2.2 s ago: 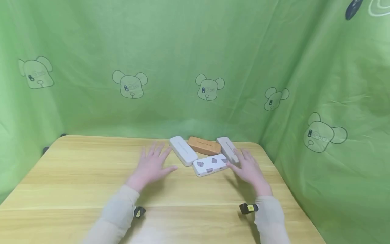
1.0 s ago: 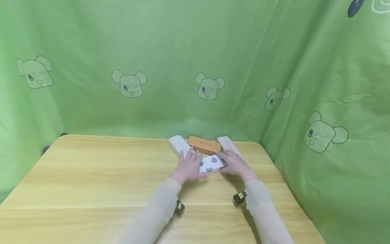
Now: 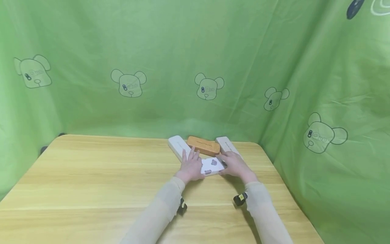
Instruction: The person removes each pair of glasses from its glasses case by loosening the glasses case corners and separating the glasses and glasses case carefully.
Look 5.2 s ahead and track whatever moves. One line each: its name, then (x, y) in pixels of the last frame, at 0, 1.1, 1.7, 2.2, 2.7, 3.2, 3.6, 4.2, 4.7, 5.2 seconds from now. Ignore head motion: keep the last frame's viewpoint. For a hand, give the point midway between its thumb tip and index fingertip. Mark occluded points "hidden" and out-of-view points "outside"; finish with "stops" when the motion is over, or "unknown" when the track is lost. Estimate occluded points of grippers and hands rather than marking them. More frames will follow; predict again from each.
white glasses case with bear pattern: (211, 165) (220, 169) (232, 174) (237, 178) (237, 181) stops
left hand: (212, 168) (222, 169) (232, 175) (237, 178) (238, 181) (238, 182) (237, 182) stops
right hand: (227, 163) (238, 167) (249, 173) (254, 177) (254, 180) (255, 181) (255, 182) (252, 181) stops

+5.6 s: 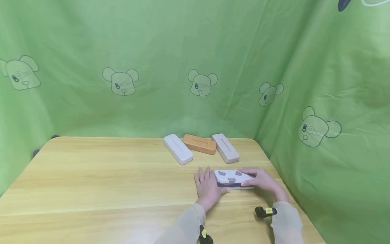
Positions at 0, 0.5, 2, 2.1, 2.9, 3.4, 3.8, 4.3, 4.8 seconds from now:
right hand: (248, 176) (249, 173) (256, 154) (256, 153) (256, 156) (250, 168) (245, 174) (243, 176) (242, 177)

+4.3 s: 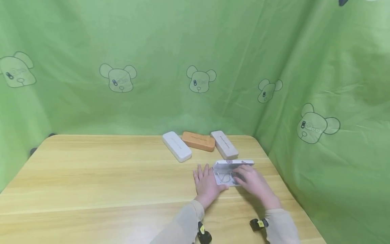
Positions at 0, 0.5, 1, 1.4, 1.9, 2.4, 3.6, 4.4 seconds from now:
thin wire-frame glasses: (232, 176) (231, 176) (231, 177) (231, 178) (232, 176) (234, 175) (241, 177) (243, 190)
right hand: (242, 174) (241, 174) (241, 175) (241, 175) (244, 175) (245, 174) (251, 172) (252, 184)

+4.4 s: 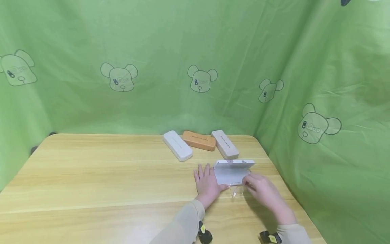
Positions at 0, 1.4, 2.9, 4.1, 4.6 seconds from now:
right hand: (253, 184) (249, 190) (250, 177) (248, 160) (244, 157)

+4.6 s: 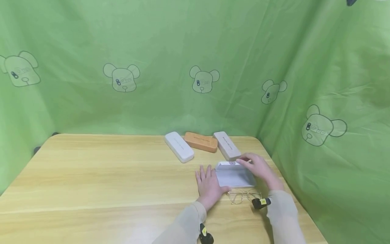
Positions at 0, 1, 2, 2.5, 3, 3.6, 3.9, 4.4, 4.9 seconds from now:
right hand: (246, 159) (247, 162) (248, 168) (248, 171) (248, 173) (248, 175) (248, 175) (248, 176) (246, 170)

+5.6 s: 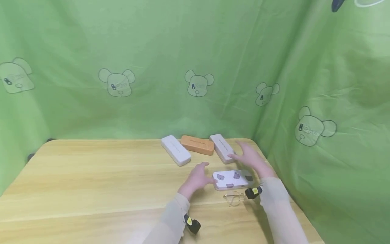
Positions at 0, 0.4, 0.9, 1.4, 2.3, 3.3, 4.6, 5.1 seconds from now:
beige glasses case with dark lettering: (224, 148) (224, 148) (223, 147) (223, 147) (226, 143) (219, 148) (210, 154) (204, 160)
left hand: (222, 170) (223, 157) (222, 149) (221, 145) (219, 142) (217, 143) (210, 153) (203, 159)
right hand: (242, 147) (238, 150) (235, 157) (236, 156) (242, 150) (238, 152) (232, 155) (225, 161)

